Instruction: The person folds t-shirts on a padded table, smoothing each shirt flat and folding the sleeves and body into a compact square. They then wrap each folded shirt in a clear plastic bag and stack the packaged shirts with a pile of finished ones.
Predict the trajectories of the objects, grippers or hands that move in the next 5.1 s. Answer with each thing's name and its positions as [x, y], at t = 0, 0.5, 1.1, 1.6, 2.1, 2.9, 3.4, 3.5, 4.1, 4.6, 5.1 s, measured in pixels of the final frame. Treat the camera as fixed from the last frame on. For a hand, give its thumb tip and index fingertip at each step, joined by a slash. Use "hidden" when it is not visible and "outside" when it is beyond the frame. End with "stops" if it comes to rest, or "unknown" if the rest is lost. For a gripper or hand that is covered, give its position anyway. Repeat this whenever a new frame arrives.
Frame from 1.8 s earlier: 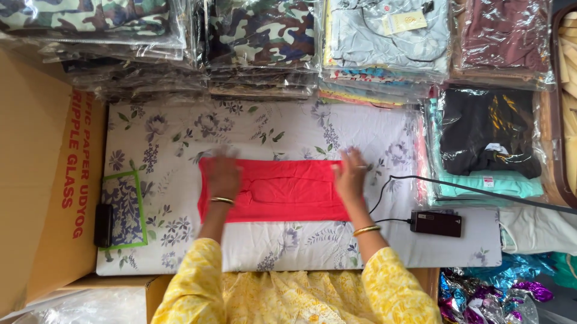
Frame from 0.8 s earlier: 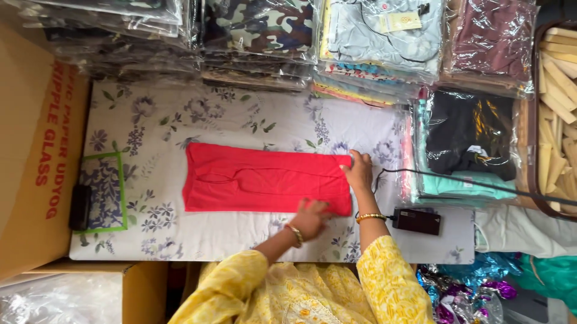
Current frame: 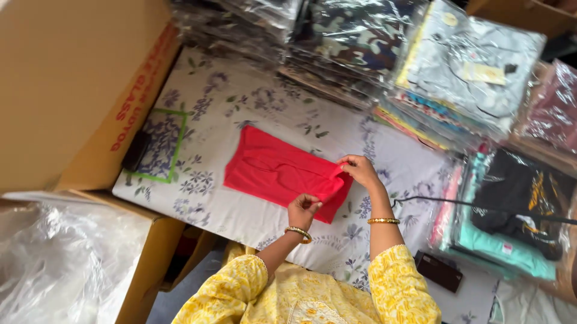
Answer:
red printed t-shirt: [287, 173] [273, 169] [299, 174] [297, 177] [296, 176] [287, 175] [288, 171] [288, 170] [266, 167] [257, 160] [272, 153]
left hand: [321, 204]/[318, 200] [266, 192]/[255, 177] [344, 223]/[347, 208] [355, 232]/[361, 225] [356, 234]/[362, 226] [326, 225]/[328, 216] [351, 233]/[350, 220] [349, 232]/[349, 216] [264, 193]/[258, 184] [221, 171]/[215, 164] [246, 156]/[241, 149]
right hand: [343, 167]/[339, 162] [288, 142]/[290, 134] [375, 179]/[371, 176] [383, 189]/[377, 187] [374, 194]/[380, 187] [354, 178]/[358, 176] [373, 185]/[364, 178] [371, 183]/[362, 176] [290, 142]/[291, 136] [241, 123]/[240, 115] [298, 132]/[295, 120]

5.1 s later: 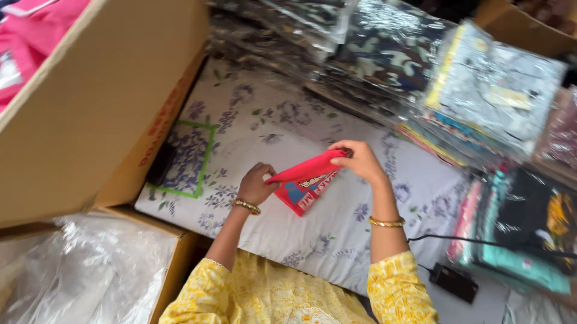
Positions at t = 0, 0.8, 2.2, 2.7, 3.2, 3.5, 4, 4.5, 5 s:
red printed t-shirt: [307, 181] [358, 200] [352, 200] [354, 198] [357, 202] [360, 200] [359, 199] [361, 195] [357, 198]
left hand: [279, 183]/[274, 175] [309, 212]/[321, 210] [330, 165]/[327, 151] [316, 201]/[317, 183] [319, 203]/[322, 189] [346, 209]/[356, 192] [352, 191]/[360, 172] [354, 189]/[358, 167] [315, 235]/[325, 214]
right hand: [333, 162]/[331, 150] [372, 236]/[370, 227] [376, 189]/[383, 181] [361, 222]/[376, 207] [364, 229]/[373, 219] [341, 218]/[360, 199] [359, 190]/[374, 174] [360, 186]/[380, 171] [346, 247]/[365, 227]

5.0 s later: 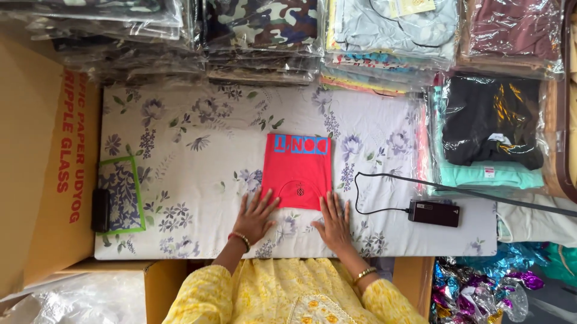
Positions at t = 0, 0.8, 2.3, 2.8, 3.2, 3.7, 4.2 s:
left hand: [276, 220]/[278, 197] [140, 265]/[138, 264] [32, 319]/[27, 323] [161, 297]/[129, 296] outside [168, 269]/[158, 267] outside
right hand: [311, 220]/[323, 195] [290, 213]/[289, 195] [268, 209]/[267, 193] [275, 206]/[270, 191] [297, 208]/[293, 195] [296, 209]/[289, 196] [300, 195]/[295, 183]

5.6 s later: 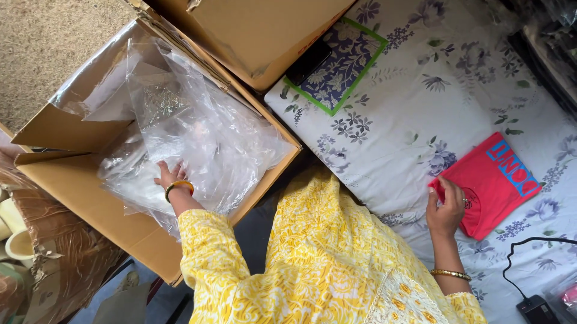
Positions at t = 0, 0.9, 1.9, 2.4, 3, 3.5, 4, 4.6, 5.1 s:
red printed t-shirt: [487, 185] [487, 185] [487, 185] [487, 185] [487, 185] [487, 185] [487, 185] [456, 192] [449, 190]
clear plastic bag: [167, 167] [400, 158] [417, 174] [485, 208] [455, 191] [446, 185] [430, 169] [432, 149] [445, 152]
left hand: [168, 162]/[155, 175] [427, 225]/[454, 190] [384, 148]/[382, 137] [450, 250]/[489, 217] [417, 169]/[430, 144] [428, 147]/[449, 131] [438, 112]/[440, 97] [434, 156]/[453, 134] [424, 175]/[450, 155]
right hand: [431, 189]/[439, 178] [438, 214]/[436, 178] [442, 212]/[484, 210] [523, 237]/[555, 227] [479, 221]/[494, 219] [458, 210]/[489, 197] [481, 166]/[506, 166] [475, 211]/[511, 215] [467, 214]/[477, 217]

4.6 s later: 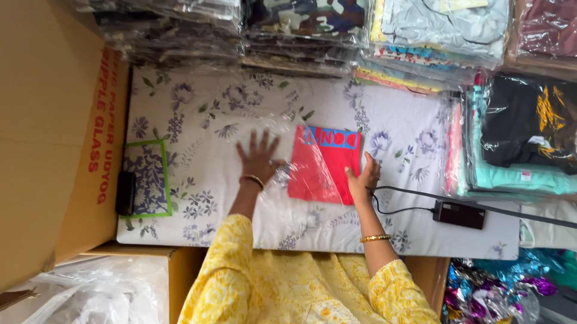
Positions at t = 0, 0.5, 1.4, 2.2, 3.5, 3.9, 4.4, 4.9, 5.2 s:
red printed t-shirt: [325, 165] [326, 164] [382, 156] [285, 156] [287, 165] [287, 162] [286, 156] [286, 159] [288, 161]
clear plastic bag: [275, 160] [282, 162] [287, 165] [280, 170] [299, 158] [301, 156] [292, 173] stops
left hand: [284, 161]/[279, 136] [286, 183]/[286, 156] [302, 194]/[304, 165] [243, 168]/[242, 164] [308, 126]/[306, 102] [309, 118]/[303, 93] [266, 185]/[255, 172] [279, 185]/[261, 176] [283, 189]/[262, 176]
right hand: [347, 167]/[366, 151] [346, 174]/[357, 166] [387, 172]/[391, 144] [280, 236]/[272, 219] [316, 191]/[327, 166] [316, 190]/[327, 166] [317, 189]/[327, 166] [309, 168]/[318, 157] [309, 176]/[313, 161]

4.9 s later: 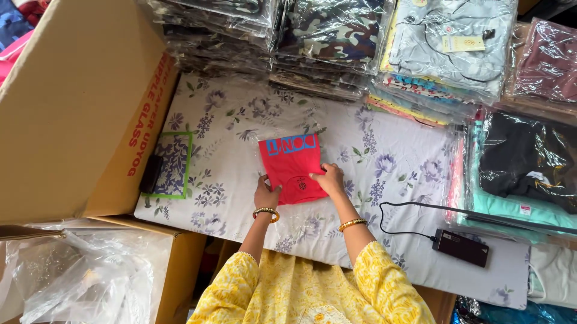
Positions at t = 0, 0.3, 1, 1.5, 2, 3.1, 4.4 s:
red printed t-shirt: [293, 169] [295, 171] [330, 160] [349, 173] [343, 181] [300, 180] [291, 167]
clear plastic bag: [288, 162] [288, 162] [279, 165] [268, 162] [278, 164] [307, 178] [295, 155]
left hand: [282, 187]/[267, 177] [285, 191]/[268, 178] [296, 213]/[301, 187] [296, 197]/[293, 182] [298, 184]/[296, 184] [319, 197]/[328, 189] [311, 212]/[313, 199]
right hand: [311, 175]/[321, 167] [309, 179]/[316, 169] [333, 173]/[337, 156] [353, 188]/[358, 170] [356, 199]/[357, 181] [322, 206]/[318, 197] [293, 204]/[285, 180]

